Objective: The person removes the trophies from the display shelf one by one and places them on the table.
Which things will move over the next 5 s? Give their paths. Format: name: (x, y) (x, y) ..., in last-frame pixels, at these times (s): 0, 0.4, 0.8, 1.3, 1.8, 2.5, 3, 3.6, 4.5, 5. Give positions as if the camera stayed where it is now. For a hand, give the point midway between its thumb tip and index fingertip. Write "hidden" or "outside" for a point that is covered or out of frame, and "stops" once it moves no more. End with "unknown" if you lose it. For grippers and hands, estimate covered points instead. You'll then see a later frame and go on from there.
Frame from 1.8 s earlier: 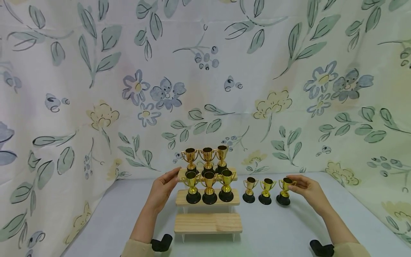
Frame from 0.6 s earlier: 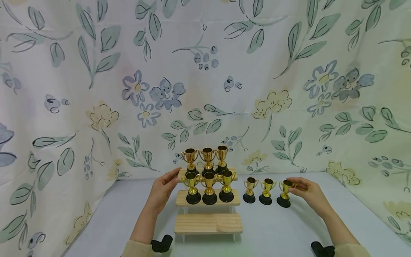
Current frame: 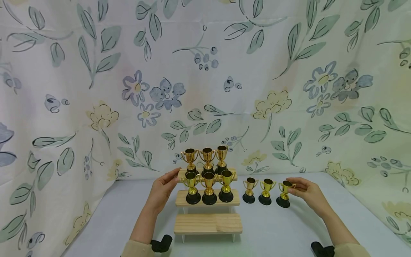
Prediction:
right hand: (288, 185) (288, 184) (291, 181) (293, 172) (275, 165) (233, 172) (226, 174) (225, 176) (225, 177) (229, 177)

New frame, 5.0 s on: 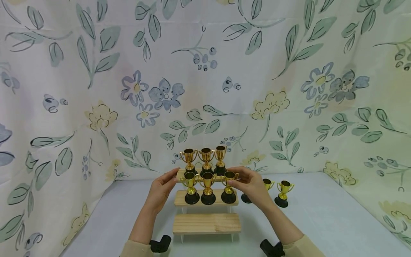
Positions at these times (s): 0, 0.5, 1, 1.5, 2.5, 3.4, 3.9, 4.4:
small gold trophy: (229, 187) (234, 187) (242, 186) (247, 187) (251, 195) (251, 200) (251, 203) (251, 204)
right hand: (228, 177) (234, 177) (243, 176) (248, 177) (251, 186) (251, 193) stops

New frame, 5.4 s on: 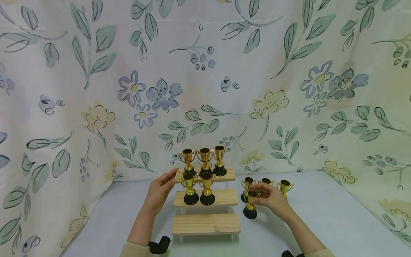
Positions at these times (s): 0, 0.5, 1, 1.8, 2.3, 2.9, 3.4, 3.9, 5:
right hand: (250, 196) (249, 191) (247, 185) (231, 180) (217, 179) (208, 178) (207, 179) (206, 180) (212, 180)

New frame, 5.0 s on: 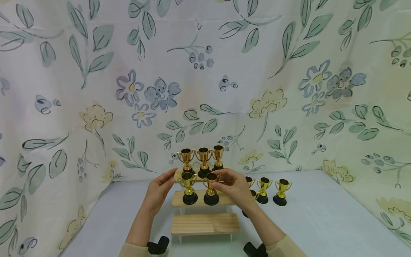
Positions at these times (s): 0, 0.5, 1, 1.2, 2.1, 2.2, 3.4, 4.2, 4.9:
small copper-gold trophy: (211, 188) (219, 186) (225, 188) (230, 187) (249, 183) (251, 183) (270, 182) (269, 190) (269, 195)
right hand: (211, 180) (219, 177) (227, 179) (232, 179) (253, 173) (255, 173) (275, 173) (274, 182) (272, 187)

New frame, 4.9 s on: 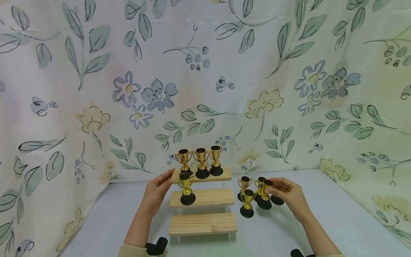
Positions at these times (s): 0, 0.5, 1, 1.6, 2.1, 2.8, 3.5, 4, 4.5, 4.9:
small copper-gold trophy: (266, 194) (266, 197) (265, 200) (265, 202) stops
right hand: (270, 186) (269, 188) (267, 191) (268, 193) (268, 194) (268, 194) (268, 190) (269, 183) (261, 175) (241, 177)

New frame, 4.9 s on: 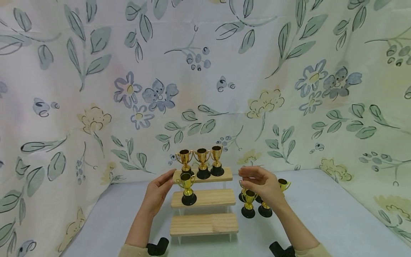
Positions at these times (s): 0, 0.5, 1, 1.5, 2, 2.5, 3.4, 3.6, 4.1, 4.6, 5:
small gold trophy: (188, 189) (188, 189) (188, 189) (187, 189) (187, 189) (190, 189) (201, 189) (207, 189) (221, 189) (234, 187) (243, 185)
right hand: (242, 177) (212, 178) (193, 179) (187, 179) (185, 180) (186, 180) (200, 181) (206, 181) (222, 179) (237, 177) (246, 176)

